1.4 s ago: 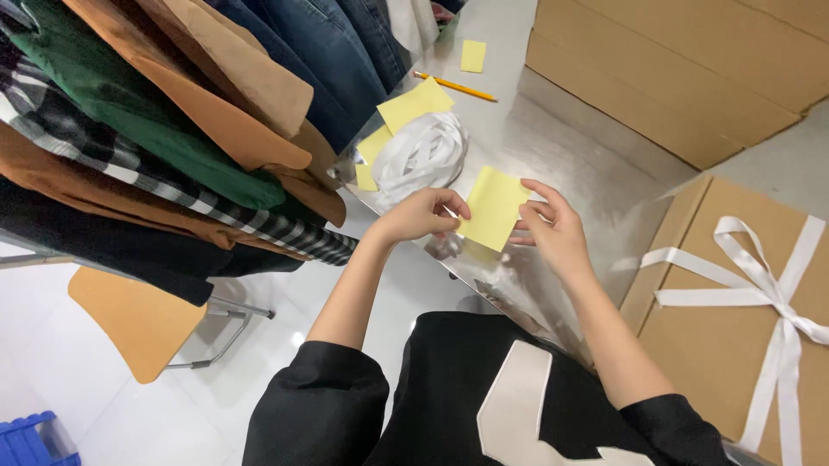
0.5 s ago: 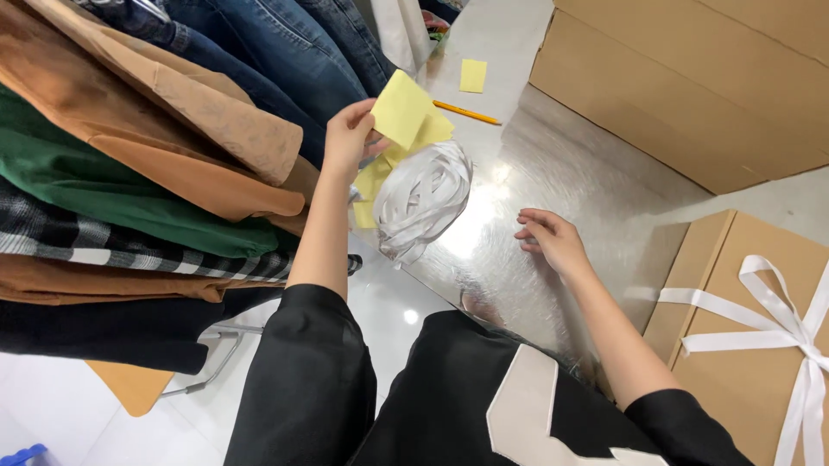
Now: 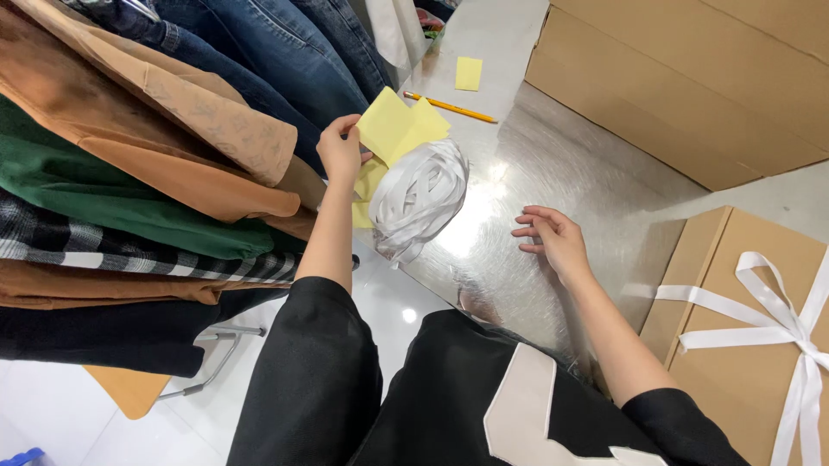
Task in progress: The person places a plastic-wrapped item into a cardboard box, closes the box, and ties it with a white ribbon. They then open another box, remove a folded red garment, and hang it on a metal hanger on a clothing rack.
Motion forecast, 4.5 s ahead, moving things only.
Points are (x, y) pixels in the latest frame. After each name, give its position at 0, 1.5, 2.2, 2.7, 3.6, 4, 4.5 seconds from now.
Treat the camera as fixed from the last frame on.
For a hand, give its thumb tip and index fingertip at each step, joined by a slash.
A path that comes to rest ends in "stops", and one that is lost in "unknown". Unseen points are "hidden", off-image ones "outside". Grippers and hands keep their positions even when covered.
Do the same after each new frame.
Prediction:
yellow paper note: (386, 124) (413, 130) stops
long white ribbon: (795, 335) (795, 335) (795, 335) (803, 343) outside outside outside
left hand: (354, 129)/(357, 118) (368, 136)/(372, 129) (647, 260)/(656, 250) (782, 357)/(763, 346) (580, 306)/(581, 306) (714, 309)/(710, 270) (773, 392)/(796, 367)
right hand: (537, 220)/(524, 210) (540, 222)/(531, 209) (808, 350)/(809, 335) (803, 396)/(815, 401) outside outside (778, 408)/(797, 413)

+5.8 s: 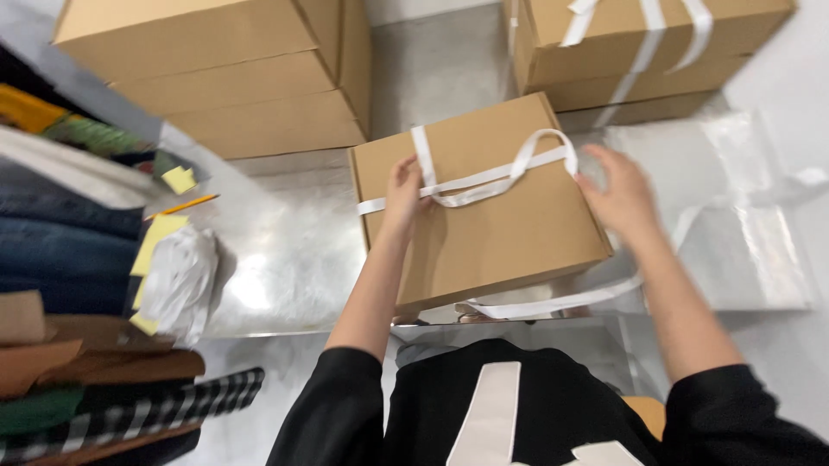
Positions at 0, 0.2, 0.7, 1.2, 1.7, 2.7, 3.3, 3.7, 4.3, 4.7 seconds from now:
long white ribbon: (438, 190) (459, 192) (477, 170) (414, 192) (443, 181) (440, 212) (440, 212) (443, 226) (464, 223) (322, 236)
flat brown cardboard box: (477, 201) (477, 201) (477, 201) (477, 201) (477, 201) (461, 222) (454, 242) (455, 262) (483, 314) (505, 332)
left hand: (421, 168)/(417, 155) (433, 168)/(423, 166) (440, 138)/(449, 134) (125, 137)/(134, 130) (354, 230)/(321, 223) (379, 270)/(376, 270) (379, 315)/(362, 304) (390, 325)/(332, 279) (457, 254)/(461, 226) (296, 216)/(288, 198)
right hand: (578, 176)/(585, 147) (489, 211)/(487, 180) (499, 207)/(512, 159) (503, 205)/(507, 170) (526, 192)/(520, 188) (528, 290)/(532, 280) (528, 290)/(562, 298) (515, 305)/(552, 300) (577, 318)/(617, 283) (634, 336)/(610, 288)

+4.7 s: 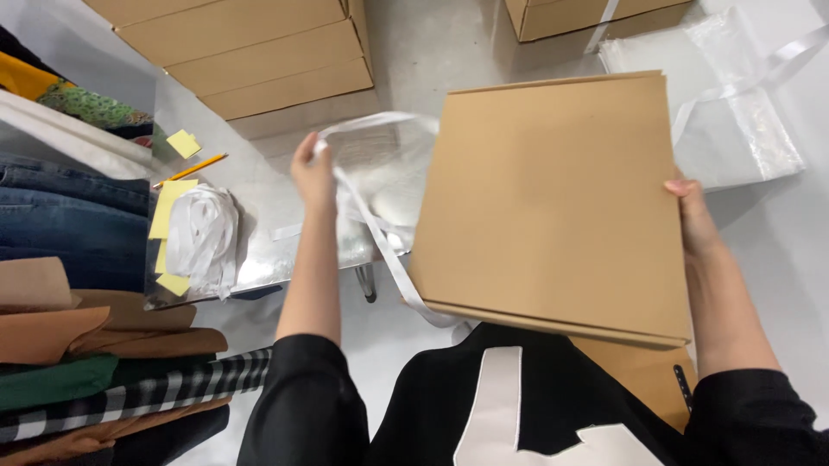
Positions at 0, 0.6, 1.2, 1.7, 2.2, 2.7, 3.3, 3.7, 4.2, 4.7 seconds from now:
long white ribbon: (343, 181) (322, 245) (350, 234) (349, 234) (369, 261) (329, 332) outside outside outside outside
flat brown cardboard box: (551, 207) (540, 127) (491, 132) (422, 196) stops
left hand: (326, 148)/(315, 133) (234, 259)/(235, 251) (347, 230)/(332, 214) (345, 247)/(321, 224) (345, 251)/(338, 242) (301, 355)/(288, 351) outside outside outside outside
right hand: (667, 186)/(637, 157) (602, 150)/(629, 142) (546, 181)/(573, 181) (623, 177)/(664, 169) (585, 165)/(586, 168) (383, 290)/(384, 299) (258, 442)/(239, 443) outside outside outside

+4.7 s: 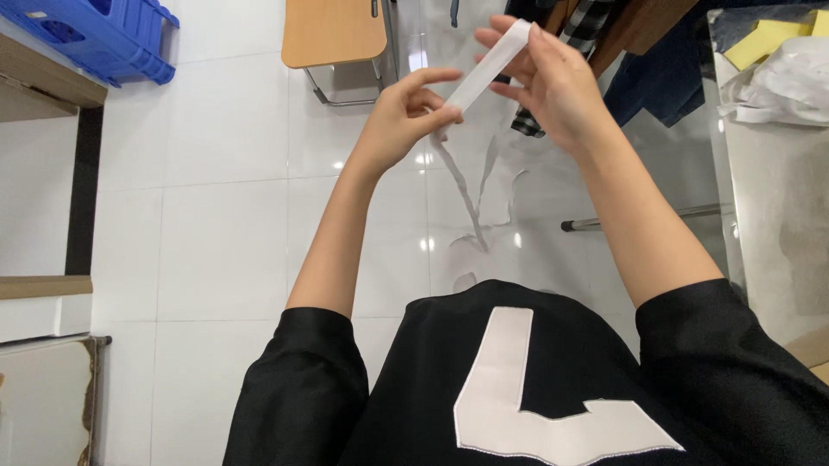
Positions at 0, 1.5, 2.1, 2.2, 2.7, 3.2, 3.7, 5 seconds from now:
long white ribbon: (482, 78) (540, 89) (533, 88) (532, 85) (482, 117) (485, 123) (508, 104) (484, 138)
left hand: (458, 110)/(462, 77) (529, 75)/(552, 70) (555, 101)/(582, 132) (554, 94)/(573, 127) (471, 17)/(512, 34) (487, 16)/(521, 63) (440, 51)/(492, 60) (434, 68)/(479, 67)
right hand: (532, 29)/(494, 20) (575, 16)/(519, 39) (589, 17)/(501, 41) (605, 29)/(507, 39) (510, 129)/(474, 185) (472, 185)/(469, 194) (520, 125)/(506, 140) (510, 147)/(487, 186)

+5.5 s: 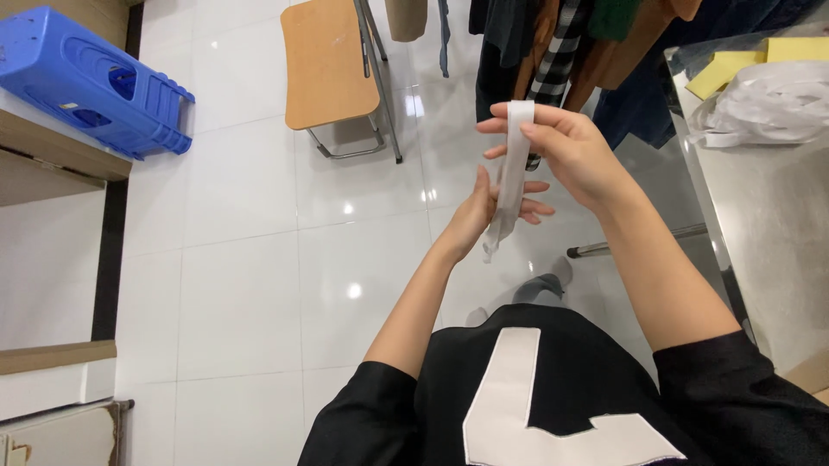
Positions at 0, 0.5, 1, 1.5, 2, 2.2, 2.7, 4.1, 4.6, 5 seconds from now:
long white ribbon: (513, 168) (507, 177) (500, 160) (510, 158) (515, 155) (519, 160) (495, 185) (501, 178) (487, 182) (485, 180)
left hand: (480, 163)/(547, 184) (531, 214)/(537, 202) (523, 192)/(526, 198) (508, 195)/(511, 197) (513, 207)/(515, 205) (531, 221)/(536, 233) (510, 144)/(540, 137) (524, 222)/(523, 194) (516, 230)/(491, 212) (523, 238)/(481, 217)
right hand: (522, 126)/(495, 111) (518, 129)/(487, 126) (498, 151)/(474, 132) (532, 121)/(509, 139) (544, 107)/(505, 119) (539, 103)/(504, 103) (505, 190)/(486, 198) (502, 145)/(478, 153) (486, 167)/(469, 173) (486, 173)/(471, 181)

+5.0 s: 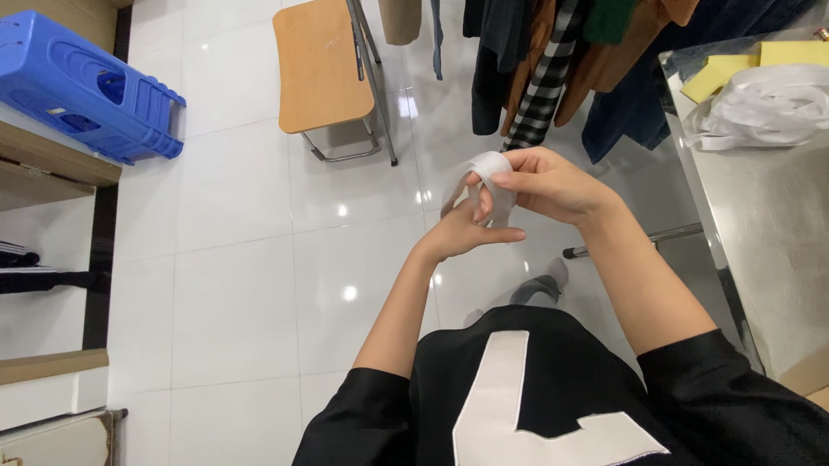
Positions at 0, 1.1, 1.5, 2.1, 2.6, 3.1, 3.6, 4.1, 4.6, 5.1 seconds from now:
long white ribbon: (486, 184) (512, 183) (585, 173) outside (781, 93) (795, 103) stops
flat brown cardboard box: (806, 371) (806, 371) (806, 371) (806, 371) (806, 371) (806, 371) (806, 371) (806, 371) outside outside
left hand: (525, 242)/(482, 221) (531, 198)/(525, 215) (604, 186)/(589, 203) (775, 75)/(763, 86) (722, 99)/(707, 100) (680, 147)/(670, 145) (773, 342)/(761, 339) outside/(813, 422) outside/(808, 404) (819, 385)/outside
right hand: (488, 177)/(472, 185) (548, 142)/(510, 157) (635, 148)/(586, 160) outside outside (759, 158)/(752, 145) (761, 440)/(747, 422) outside outside outside

